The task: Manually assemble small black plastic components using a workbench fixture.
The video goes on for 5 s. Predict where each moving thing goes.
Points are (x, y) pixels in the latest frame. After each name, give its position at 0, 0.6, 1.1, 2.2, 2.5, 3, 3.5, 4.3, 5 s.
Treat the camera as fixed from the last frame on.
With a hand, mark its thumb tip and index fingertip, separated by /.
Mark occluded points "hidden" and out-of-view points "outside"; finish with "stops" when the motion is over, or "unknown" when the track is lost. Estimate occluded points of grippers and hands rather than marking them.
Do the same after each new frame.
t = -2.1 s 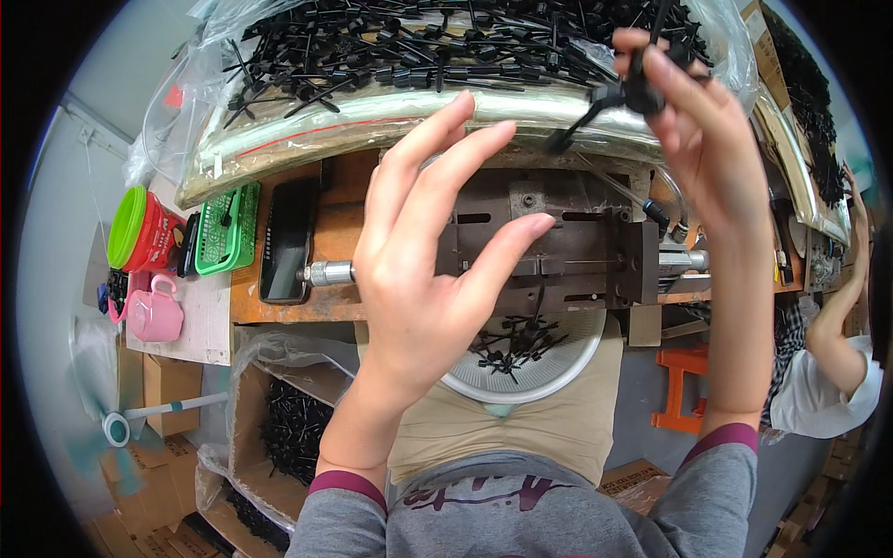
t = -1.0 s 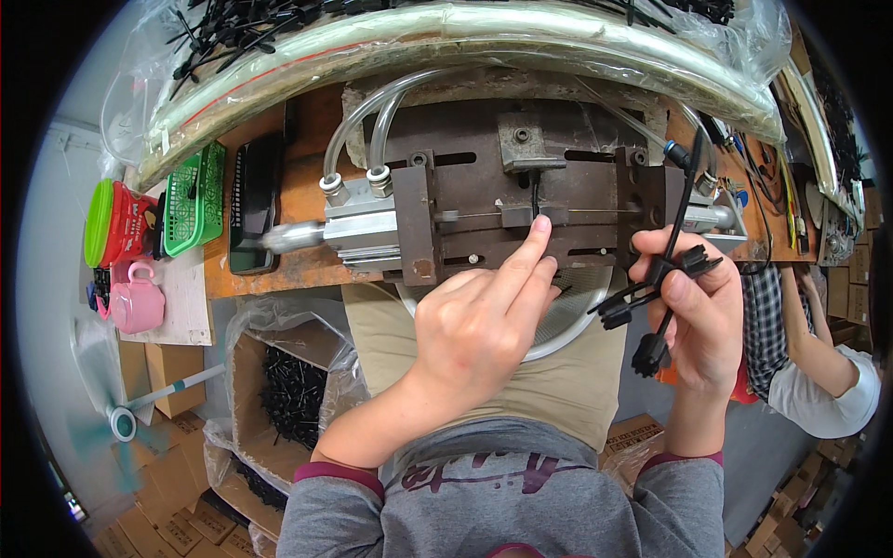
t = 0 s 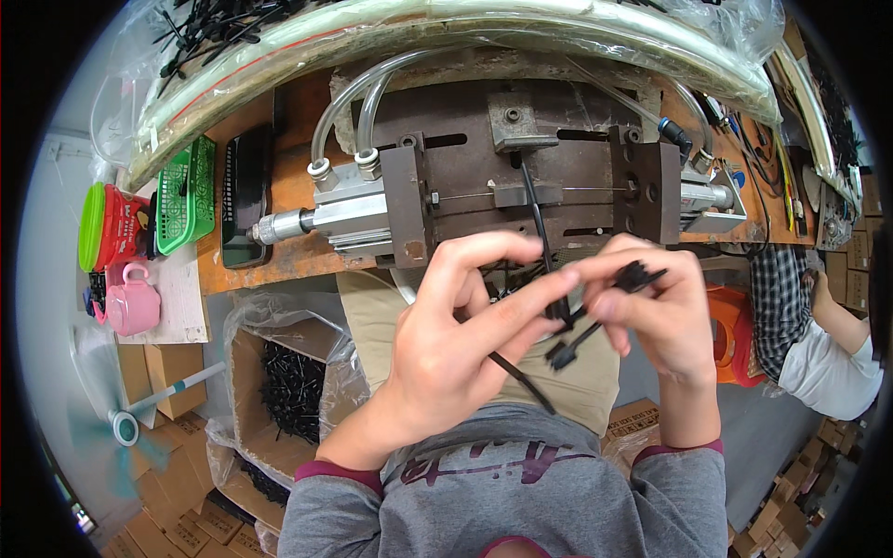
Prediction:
bunch of black plastic stems: (614, 296) (668, 285) (699, 225) (650, 265) (736, 240) (713, 256) (534, 208) hidden hidden
black plastic stem with cap: (516, 374) (554, 321) (536, 365) (473, 366) (508, 381) (568, 306) (442, 367) hidden hidden
black plastic stem with cap: (543, 240) (531, 192) hidden hidden hidden hidden hidden hidden hidden
black plastic stem with cap: hidden hidden hidden (615, 354) (547, 245) (529, 180) hidden hidden hidden
left hand: (532, 330)/(564, 273) (533, 298)/(554, 253) (523, 312)/(535, 282) (562, 420)/(588, 349) (524, 330)/(546, 299) (513, 290)/(528, 254) (513, 371)/(502, 309) unknown
right hand: (585, 309)/(572, 275) (662, 277)/(660, 251) (702, 224)/(698, 185) (649, 257)/(626, 251) (716, 231)/(715, 193) (694, 294)/(716, 231) (562, 284)/(547, 255) (546, 358)/(533, 330) outside

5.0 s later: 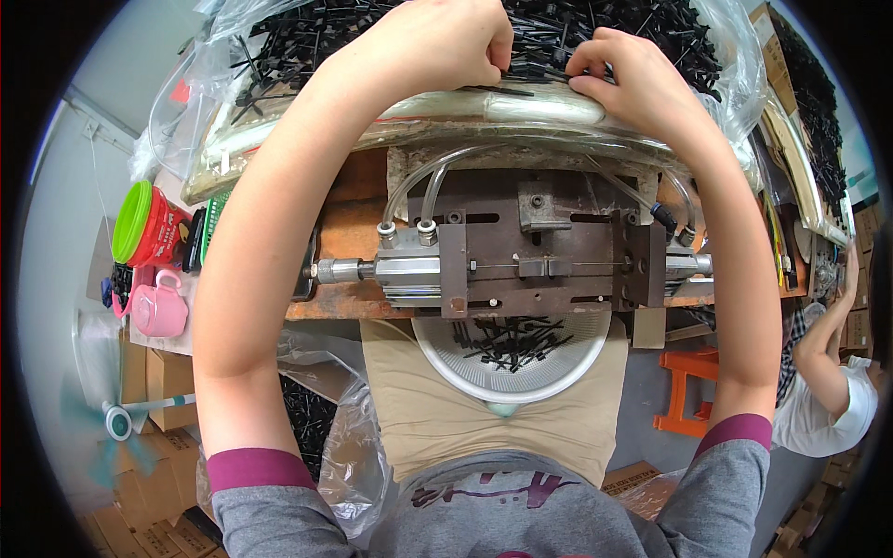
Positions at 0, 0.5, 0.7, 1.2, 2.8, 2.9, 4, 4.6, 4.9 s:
black plastic stem with cap: hidden hidden (679, 175) (544, 256) hidden hidden hidden hidden hidden
bunch of black plastic stems: hidden hidden hidden hidden (613, 44) (617, 37) (637, 327) stops
left hand: (483, 72)/(488, 64) (446, 78)/(452, 69) (480, 62)/(476, 52) (527, 52)/(506, 48) (539, 343)/(541, 322) (541, 352)/(541, 328) (543, 341)/(546, 315) (538, 346)/(545, 321) (536, 342)/(542, 313)
right hand: (582, 78)/(581, 68) (649, 13)/(647, 11) (671, 206)/(669, 169) (552, 345)/(550, 322) (618, 59)/(608, 34) (624, 55)/(617, 33) (625, 325)/(624, 279) (622, 307)/(617, 273) (624, 302)/(622, 271)

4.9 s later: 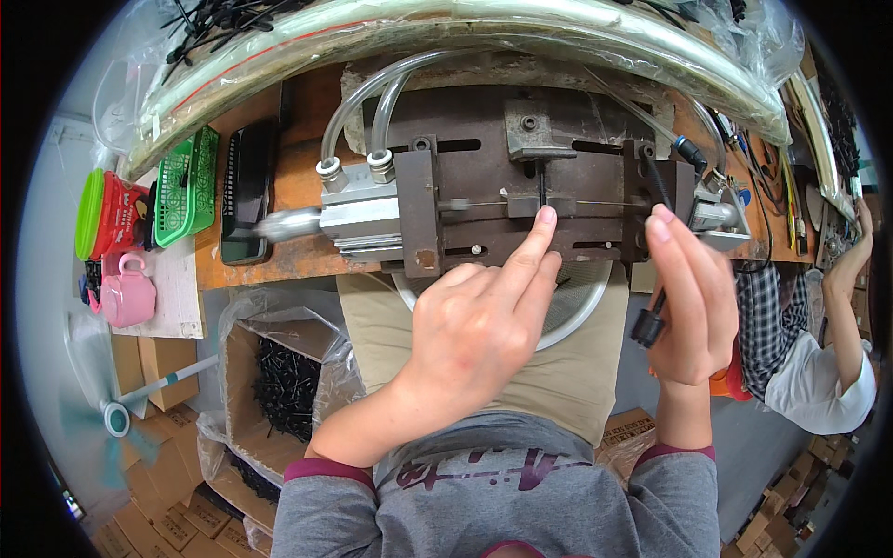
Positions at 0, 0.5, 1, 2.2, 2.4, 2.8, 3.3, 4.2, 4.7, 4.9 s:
bunch of black plastic stems: (656, 293) (651, 193) (717, 257) hidden hidden hidden hidden hidden hidden hidden
black plastic stem with cap: hidden (573, 248) (544, 188) hidden hidden hidden hidden hidden hidden hidden
black plastic stem with cap: hidden hidden hidden (384, 4) (511, 144) (526, 202) (542, 186) hidden hidden hidden
bunch of black plastic stems: hidden hidden hidden hidden hidden outside outside (674, 138) (660, 299) (658, 307)
black plastic stem with cap: hidden hidden hidden hidden hidden hidden hidden hidden (542, 212) (542, 193)
left hand: (534, 295)/(541, 260) (557, 335)/(576, 290) (532, 294)/(541, 257) (404, 49)/outside (503, 262)/(508, 204) (530, 305)/(531, 283) (538, 285)/(543, 264) (535, 248)/(499, 132) (539, 308)/(540, 278) (542, 288)/(545, 259)
right hand: (646, 254)/(650, 215) (638, 249)/(640, 207) (714, 307)/(731, 198) (564, 203)/(582, 161) outside outside outside (618, 122)/(596, 69) (623, 257)/(626, 225) (643, 267)/(638, 234)

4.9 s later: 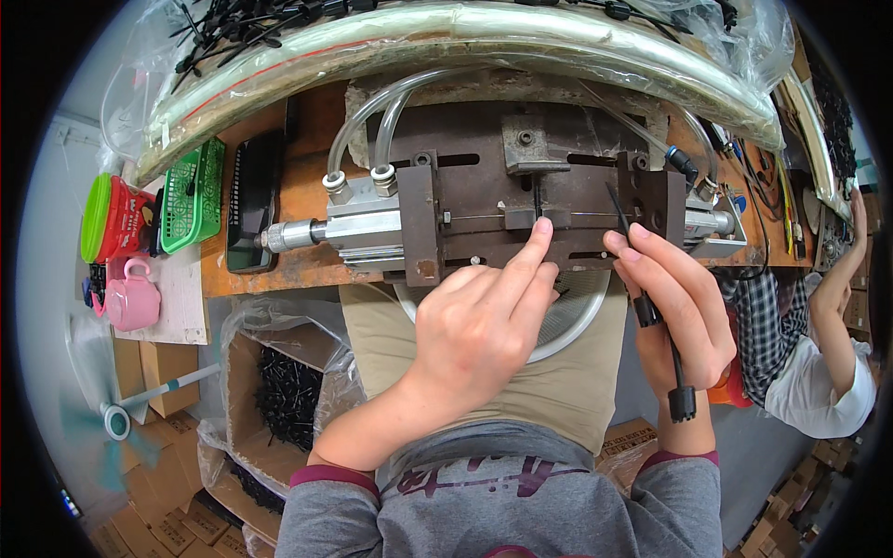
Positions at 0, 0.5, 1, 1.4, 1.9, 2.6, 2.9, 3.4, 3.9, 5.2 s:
bunch of black plastic stems: (650, 314) (621, 394) (699, 369) (580, 296) (539, 199) (540, 200) hidden hidden hidden hidden
black plastic stem with cap: (537, 206) (537, 245) hidden hidden hidden hidden hidden hidden hidden hidden
black plastic stem with cap: hidden (569, 266) (538, 207) hidden hidden hidden hidden hidden hidden hidden
bunch of black plastic stems: hidden hidden hidden hidden hidden outside outside (686, 227) (653, 282) (668, 298)
black plastic stem with cap: hidden hidden hidden hidden hidden hidden hidden (541, 237) (537, 202) hidden
left hand: (539, 298)/(541, 270) (565, 349)/(571, 312) (536, 303)/(539, 270) (565, 341)/(573, 291) (537, 297)/(536, 275) (543, 302)/(541, 279) (559, 292)/(550, 178) (534, 332)/(538, 295) (539, 301)/(545, 271) (528, 302)/(537, 272)
right hand: (636, 276)/(628, 244) (586, 307)/(593, 255) (697, 284)/(687, 208) (585, 163)/(547, 100) outside outside outside (705, 207)/(683, 192) (647, 281)/(637, 265) (672, 292)/(653, 294)

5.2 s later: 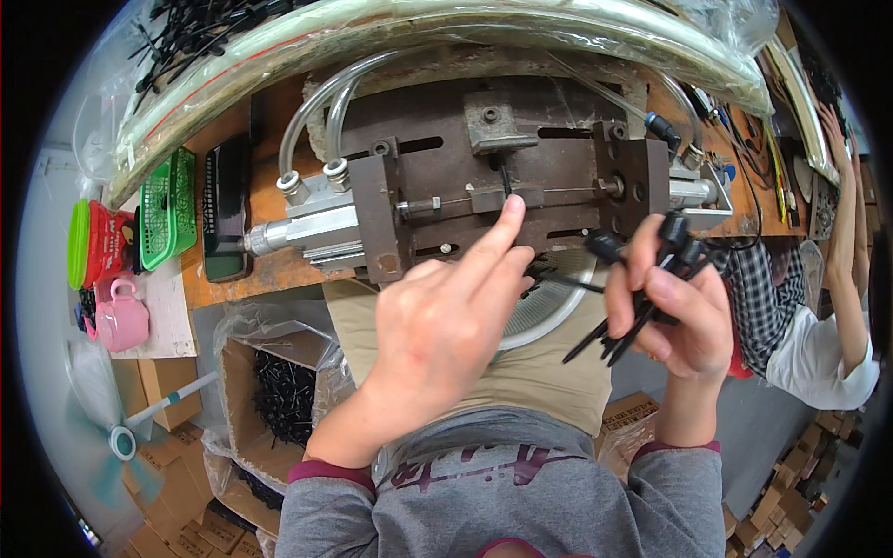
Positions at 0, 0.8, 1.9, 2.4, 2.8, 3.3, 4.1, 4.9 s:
bunch of black plastic stems: (656, 276) (687, 271) (655, 286) (645, 310) (630, 281) (649, 298) (624, 285) (624, 274)
black plastic stem with cap: hidden hidden (514, 228) (509, 195) hidden hidden hidden hidden
black plastic stem with cap: hidden hidden hidden hidden hidden (515, 255) (511, 228) hidden
left hand: (507, 287)/(513, 255) (514, 376)/(504, 311) (518, 317)/(521, 283) (525, 299)/(525, 260) (551, 344)/(551, 288) (519, 338)/(517, 295) (562, 354)/(570, 302) (558, 350)/(580, 310)
right hand: (659, 270)/(639, 273) (706, 261)/(682, 258) (622, 258)/(638, 246) (602, 280)/(636, 266) (569, 282)/(584, 248) (618, 272)/(617, 244) (584, 321)/(590, 285) (588, 284)/(601, 280)

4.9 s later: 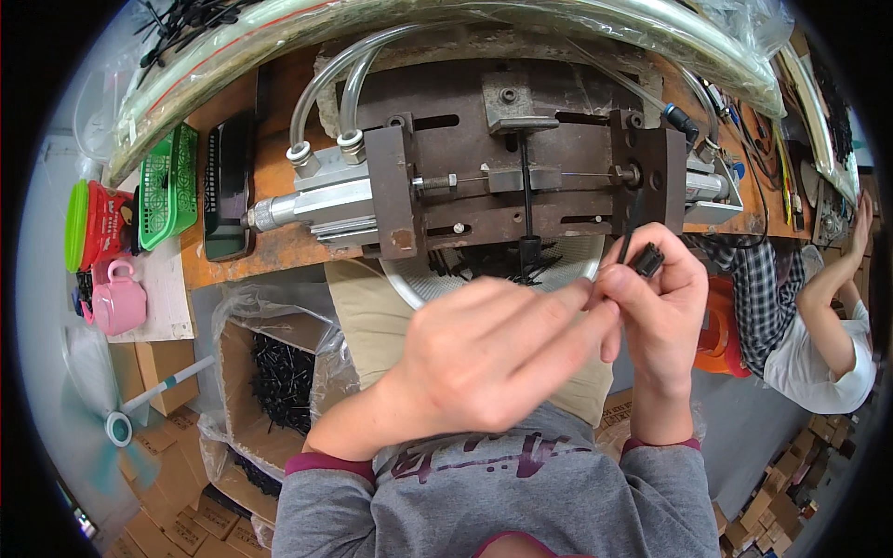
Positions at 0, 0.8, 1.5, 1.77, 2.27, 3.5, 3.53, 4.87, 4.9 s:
bunch of black plastic stems: (639, 262) (698, 249) (525, 171) (523, 179) hidden hidden hidden hidden hidden
black plastic stem with cap: hidden hidden outside outside outside (531, 166) (532, 165) hidden hidden
black plastic stem with cap: hidden hidden hidden hidden hidden (685, 135) (681, 140) (523, 164) (519, 166)
left hand: (569, 338)/(594, 296) (518, 275)/(530, 241) outside outside outside (534, 273)/(532, 246) (533, 275)/(531, 247) (509, 285)/(530, 243) (509, 294)/(525, 255)
right hand: (603, 271)/(615, 267) (718, 283)/(699, 195) (540, 265)/(537, 243) (540, 267)/(543, 232) outside (688, 190)/(685, 132) (676, 205)/(679, 145) outside outside

